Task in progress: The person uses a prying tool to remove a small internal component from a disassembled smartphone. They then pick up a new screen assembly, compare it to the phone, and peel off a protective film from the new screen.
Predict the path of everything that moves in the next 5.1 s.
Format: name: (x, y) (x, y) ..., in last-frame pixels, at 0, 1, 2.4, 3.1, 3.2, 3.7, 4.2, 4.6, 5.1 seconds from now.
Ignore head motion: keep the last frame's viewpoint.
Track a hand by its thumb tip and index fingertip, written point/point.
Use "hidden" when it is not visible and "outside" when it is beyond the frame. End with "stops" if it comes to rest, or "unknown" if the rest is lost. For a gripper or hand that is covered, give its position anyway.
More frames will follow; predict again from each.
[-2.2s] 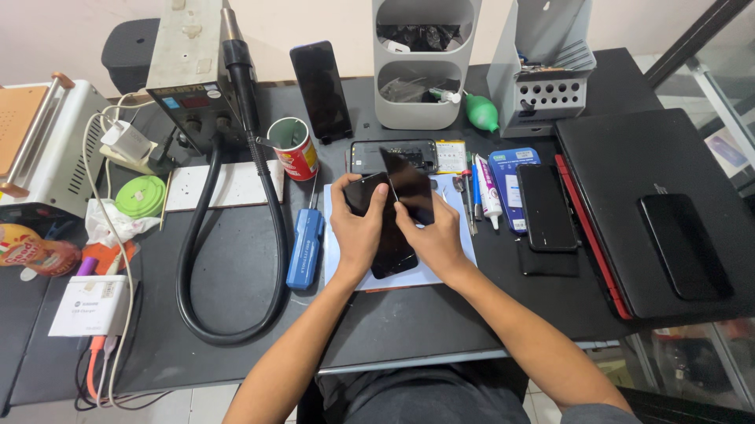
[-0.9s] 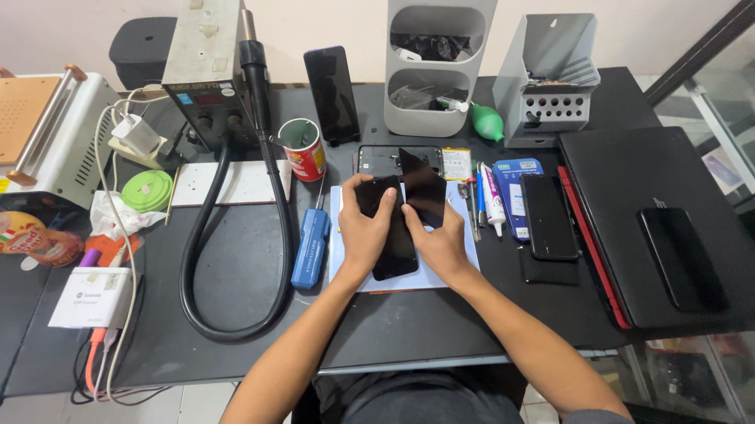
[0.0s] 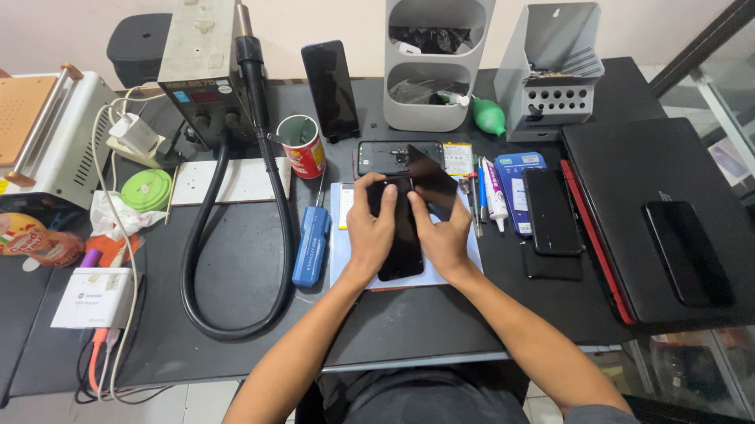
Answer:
black phone screen assembly: (395, 228) (390, 226) (395, 223) (401, 235) (410, 241) (393, 223) (394, 206) stops
thin black plastic sheet: (432, 183) (427, 177) (435, 164) (432, 170) (459, 158) (454, 159) (456, 204) (449, 226) (436, 235)
left hand: (393, 188)/(381, 179) (374, 184)/(366, 176) (375, 182)/(368, 174) (389, 189)/(385, 182) (402, 197)/(399, 190) (384, 188)/(373, 173) (405, 198)/(377, 176) (408, 205)/(364, 169) (411, 209)/(374, 178)
right hand: (414, 197)/(423, 186) (404, 206)/(412, 198) (409, 197)/(417, 191) (411, 197)/(420, 188) (425, 187)/(433, 181) (410, 204)/(417, 195) (419, 204)/(423, 194) (419, 207)/(425, 198) (411, 222)/(422, 203)

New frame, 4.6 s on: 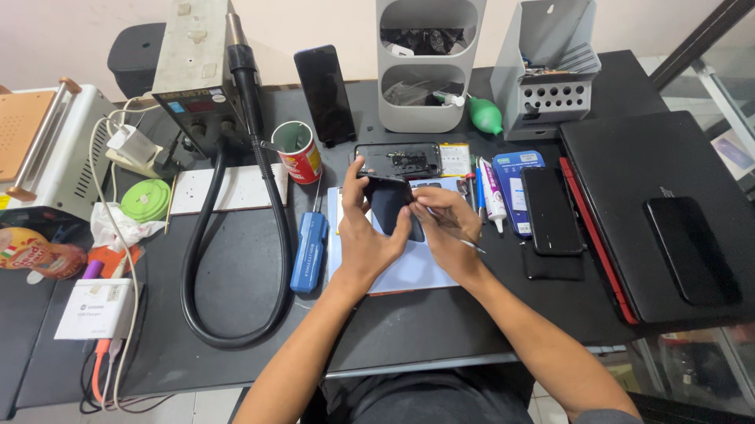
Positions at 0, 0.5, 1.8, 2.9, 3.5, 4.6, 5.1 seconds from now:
thin black plastic sheet: (448, 227) (435, 237) (419, 295) (418, 244) (456, 205) (459, 186) (472, 195)
left hand: (406, 208)/(361, 173) (409, 211)/(370, 182) (411, 224)/(396, 210) (417, 231)/(388, 201) (400, 229)/(397, 200) (398, 230)/(393, 197) (399, 222)/(378, 194)
right hand: (418, 210)/(424, 200) (409, 225)/(420, 205) (412, 238)/(422, 222) (414, 227)/(424, 207) (423, 211)/(429, 204) (422, 215)/(427, 203) (417, 211)/(421, 207)

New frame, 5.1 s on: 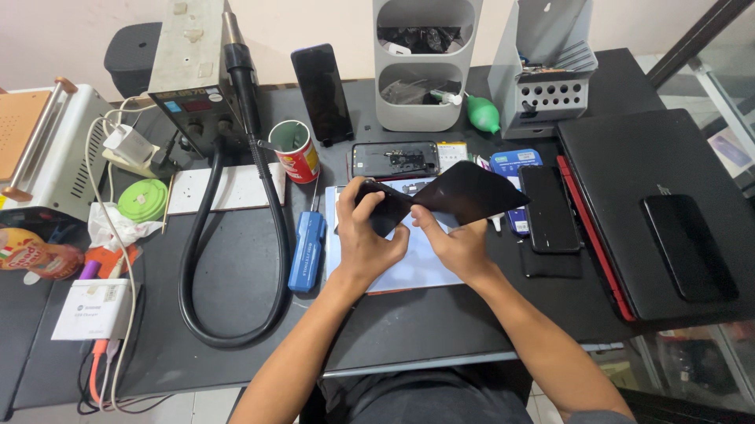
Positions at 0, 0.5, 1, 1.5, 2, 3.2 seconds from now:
thin black plastic sheet: (470, 193) (474, 201) (478, 195) (478, 189) (481, 182) (478, 169)
left hand: (397, 221)/(376, 193) (405, 220)/(389, 189) (407, 221)/(394, 187) (409, 221)/(394, 186) (411, 222)/(397, 184) (415, 223)/(399, 183)

